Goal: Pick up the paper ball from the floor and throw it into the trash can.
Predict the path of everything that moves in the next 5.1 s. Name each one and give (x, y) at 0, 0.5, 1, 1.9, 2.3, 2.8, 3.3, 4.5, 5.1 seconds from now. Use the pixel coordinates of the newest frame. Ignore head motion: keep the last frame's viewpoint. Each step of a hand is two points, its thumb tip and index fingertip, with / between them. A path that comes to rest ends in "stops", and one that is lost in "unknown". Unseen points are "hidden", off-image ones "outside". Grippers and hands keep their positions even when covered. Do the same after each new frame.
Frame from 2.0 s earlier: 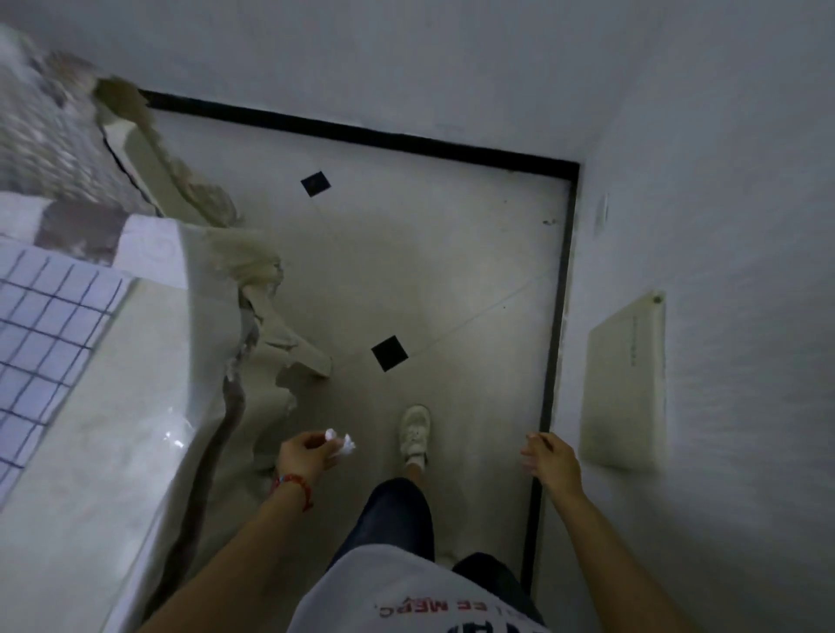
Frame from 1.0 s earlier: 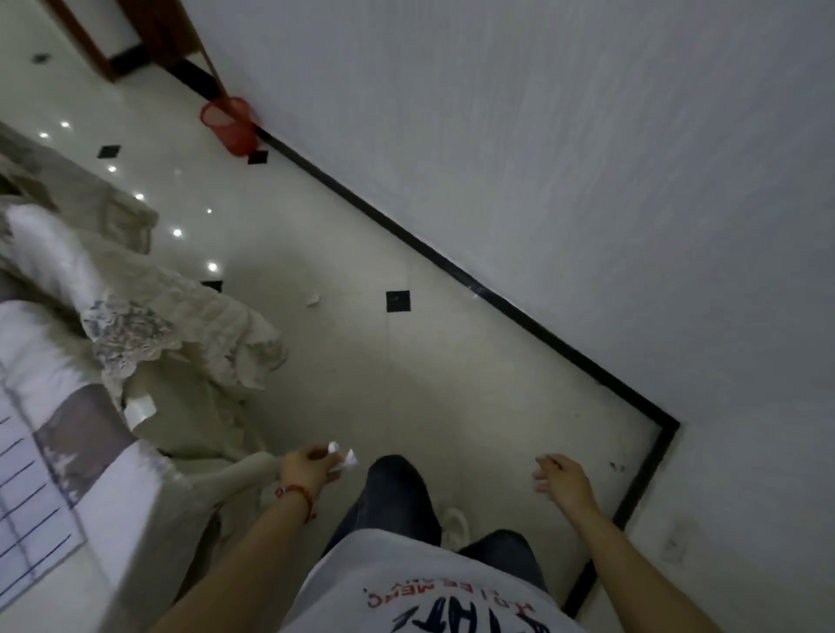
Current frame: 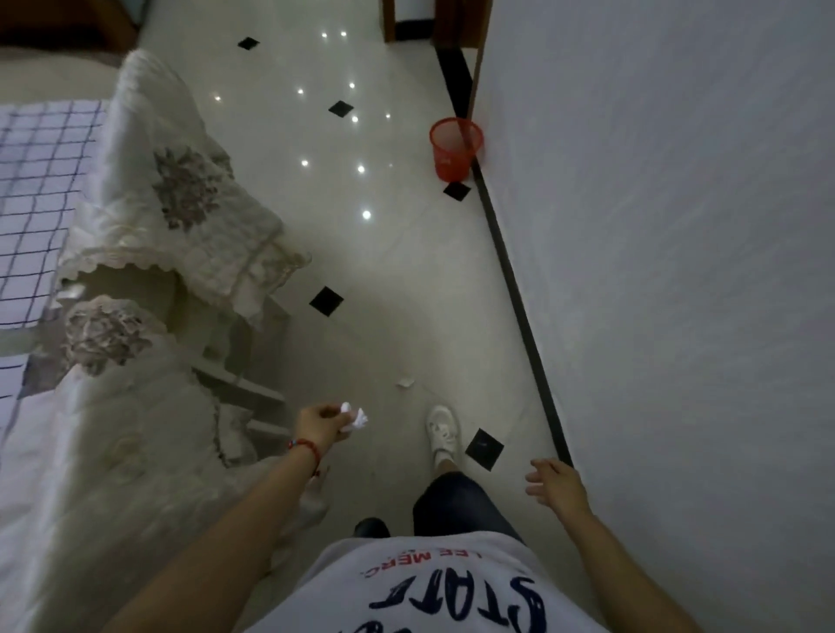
small crumpled white paper ball: (354, 418) (341, 388) (367, 398) (372, 439) (372, 388) (356, 301) (341, 239) (349, 73) (397, 33)
small crumpled white paper ball: (406, 382) (406, 382) (406, 382) (410, 382) (431, 341) (478, 261) (475, 196) (466, 43) (459, 51)
left hand: (354, 412)/(353, 412) (346, 359)/(349, 359) (368, 370)/(364, 374) (371, 417)/(366, 418) (371, 363)/(368, 365) (361, 269)/(359, 271) (342, 201)/(342, 209) (356, 24)/(352, 34) outside
right hand: (536, 463)/(528, 465) (476, 313)/(472, 322) (430, 359)/(432, 364) (411, 378)/(413, 379) (426, 338)/(428, 341) (473, 254)/(473, 258) (471, 181)/(470, 194) (462, 21)/(462, 29) (459, 30)/(457, 33)

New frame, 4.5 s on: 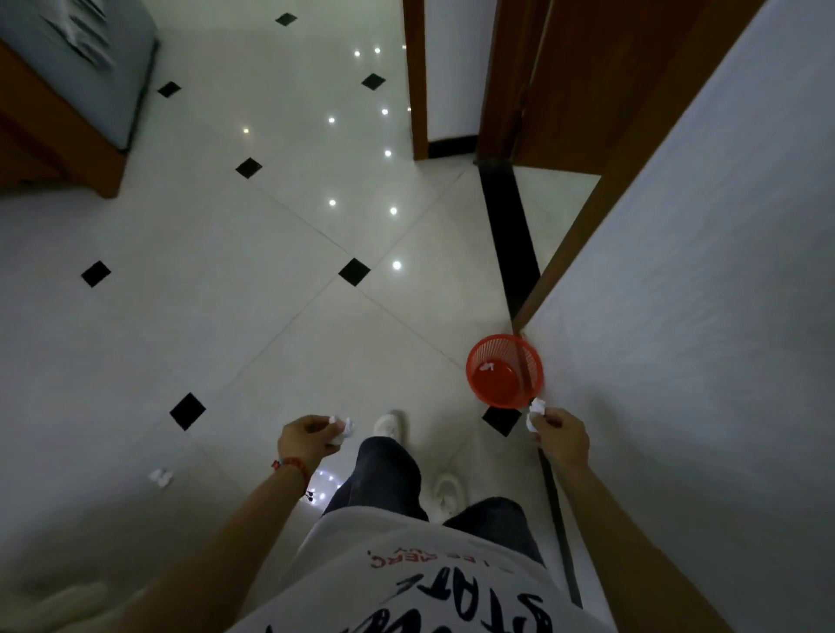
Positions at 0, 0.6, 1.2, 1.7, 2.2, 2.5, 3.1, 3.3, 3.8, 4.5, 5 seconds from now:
small crumpled white paper ball: (341, 428) (423, 304) (476, 364) (485, 367) (485, 367) (485, 367) hidden hidden hidden hidden hidden
small crumpled white paper ball: (535, 414) (522, 406) (508, 387) (502, 348) (502, 348) (502, 348) hidden hidden hidden hidden hidden
left hand: (344, 421)/(337, 425) (439, 287)/(433, 286) (489, 350)/(483, 349) (482, 337)/(473, 346) (409, 281)/(406, 289) (368, 266)/(369, 276) (234, 402)/(246, 405) (198, 471)/(211, 471) (19, 478)/(20, 472) outside (99, 452)/(106, 459)
right hand: (533, 415)/(531, 421) (524, 389)/(519, 393) (507, 377)/(506, 382) (509, 376)/(511, 383) (501, 340)/(503, 343) (493, 306)/(492, 314) (376, 267)/(381, 271) (293, 284)/(301, 288) (131, 309)/(143, 313) outside (91, 376)/(102, 376)

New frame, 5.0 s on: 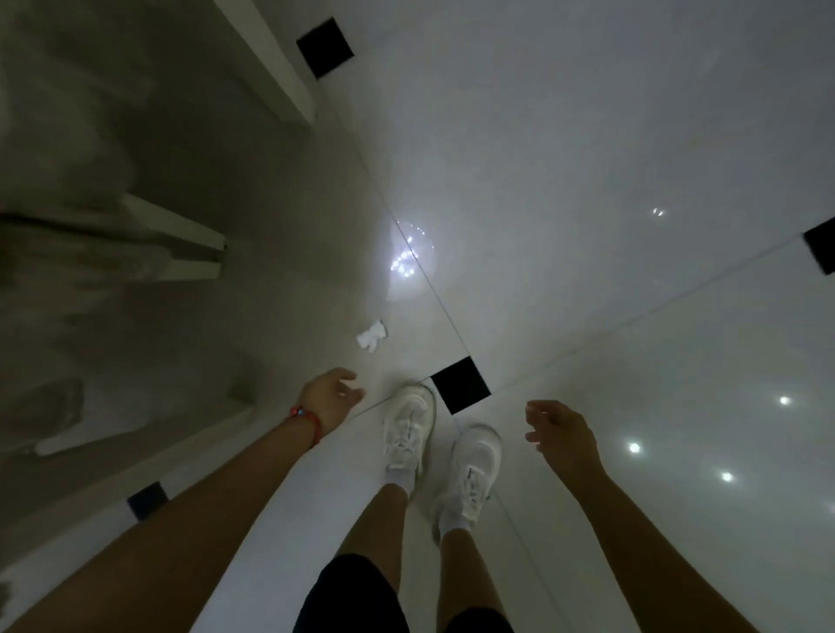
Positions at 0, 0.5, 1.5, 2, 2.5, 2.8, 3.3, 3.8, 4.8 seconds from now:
crumpled white paper ball: (372, 335) (386, 331) (444, 361) (427, 340) (431, 151) outside hidden hidden outside
left hand: (364, 393)/(357, 384) (378, 345)/(375, 328) (443, 368)/(440, 350) (417, 343)/(419, 342) (409, 151)/(412, 145) outside unknown
right hand: (526, 406)/(522, 407) (484, 371)/(479, 371) (492, 379)/(485, 379) (530, 385)/(519, 384) (689, 318)/(654, 306) outside unknown

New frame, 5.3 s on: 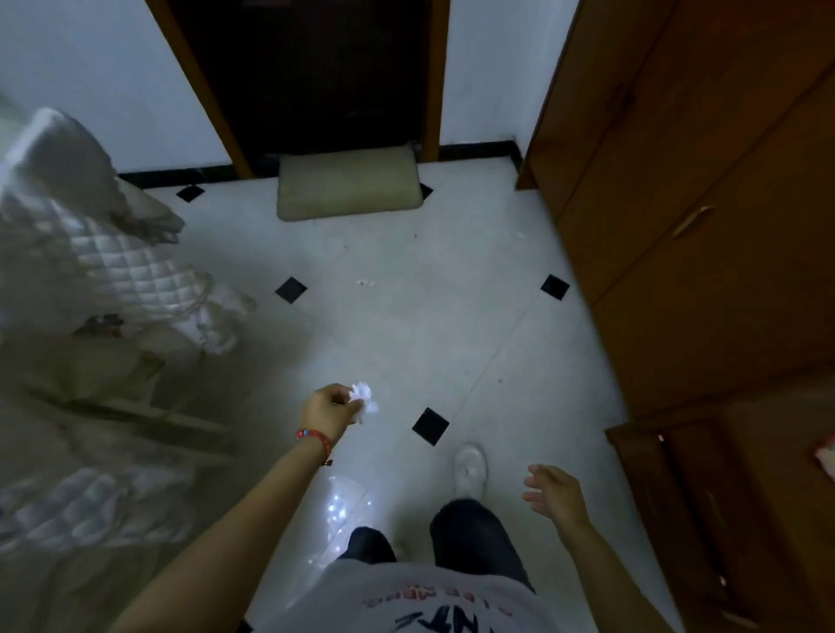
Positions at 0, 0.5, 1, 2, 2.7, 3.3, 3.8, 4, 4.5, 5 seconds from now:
crumpled white paper ball: (363, 398) (353, 314) (300, 241) (324, 268) (342, 310) (303, 264) (269, 217) (277, 233) (329, 329) (456, 493)
elongated crumpled white paper wad: (365, 282) (365, 282) (365, 282) (365, 282) (363, 291) (334, 237) (290, 153) (279, 161) (265, 236) (274, 419)
left hand: (357, 404)/(353, 404) (352, 322)/(351, 318) (304, 249)/(300, 240) (324, 266)/(322, 270) (341, 310)/(339, 314) (302, 265)/(300, 264) (273, 221)/(268, 215) (278, 235)/(273, 233) (332, 328)/(332, 334) (456, 492)/(459, 499)
right hand: (531, 469)/(524, 471) (510, 283)/(507, 291) (426, 192)/(426, 198) (355, 241)/(358, 243) (361, 288)/(360, 287) (330, 235)/(329, 238) (288, 155)/(280, 149) (276, 163)/(271, 158) (263, 239)/(262, 244) (277, 419)/(282, 429)

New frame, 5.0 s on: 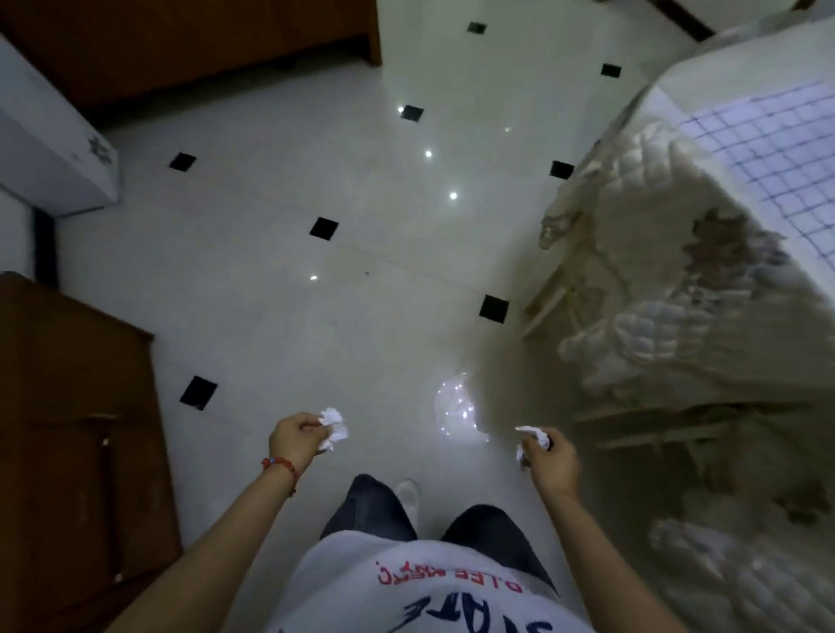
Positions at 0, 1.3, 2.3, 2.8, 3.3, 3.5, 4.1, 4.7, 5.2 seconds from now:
crumpled white paper ball: (331, 427) (355, 47) outside outside outside outside outside outside outside
elongated crumpled white paper wad: (530, 441) (484, 108) outside outside outside outside outside outside outside
left hand: (331, 427)/(328, 422) (352, 102)/(354, 107) outside outside outside outside outside outside outside/(811, 1)
right hand: (527, 442)/(517, 434) (481, 106)/(480, 111) outside outside outside outside outside outside outside/(831, 14)

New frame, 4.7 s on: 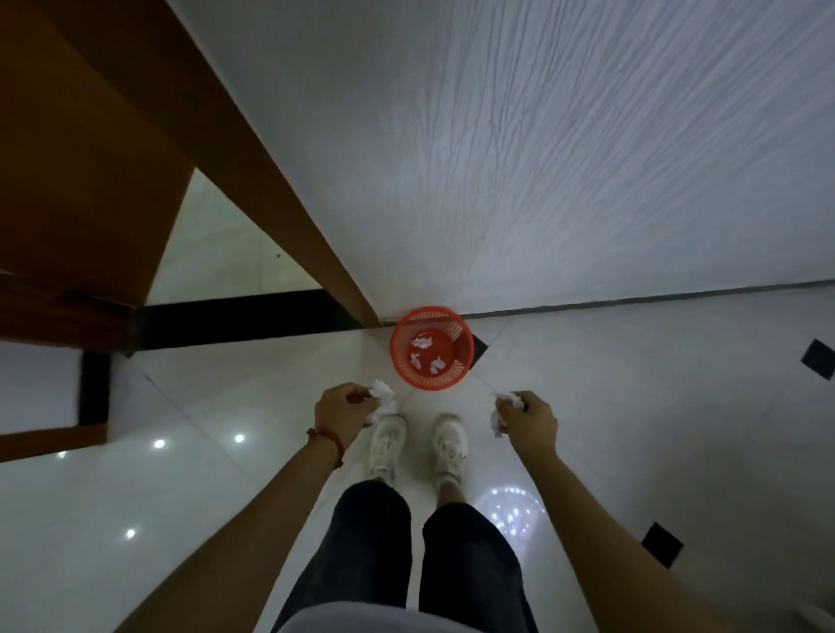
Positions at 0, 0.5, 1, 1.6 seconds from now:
crumpled white paper ball: (381, 398) (410, 365) (420, 349) (420, 349)
elongated crumpled white paper wad: (506, 410) (457, 376) (439, 346) (439, 346)
left hand: (378, 397)/(375, 400) (408, 372)/(403, 371) (408, 359)/(406, 363) (362, 378)/(362, 381)
right hand: (502, 400)/(495, 404) (461, 370)/(457, 375) (454, 354)/(455, 356) (507, 404)/(510, 401)

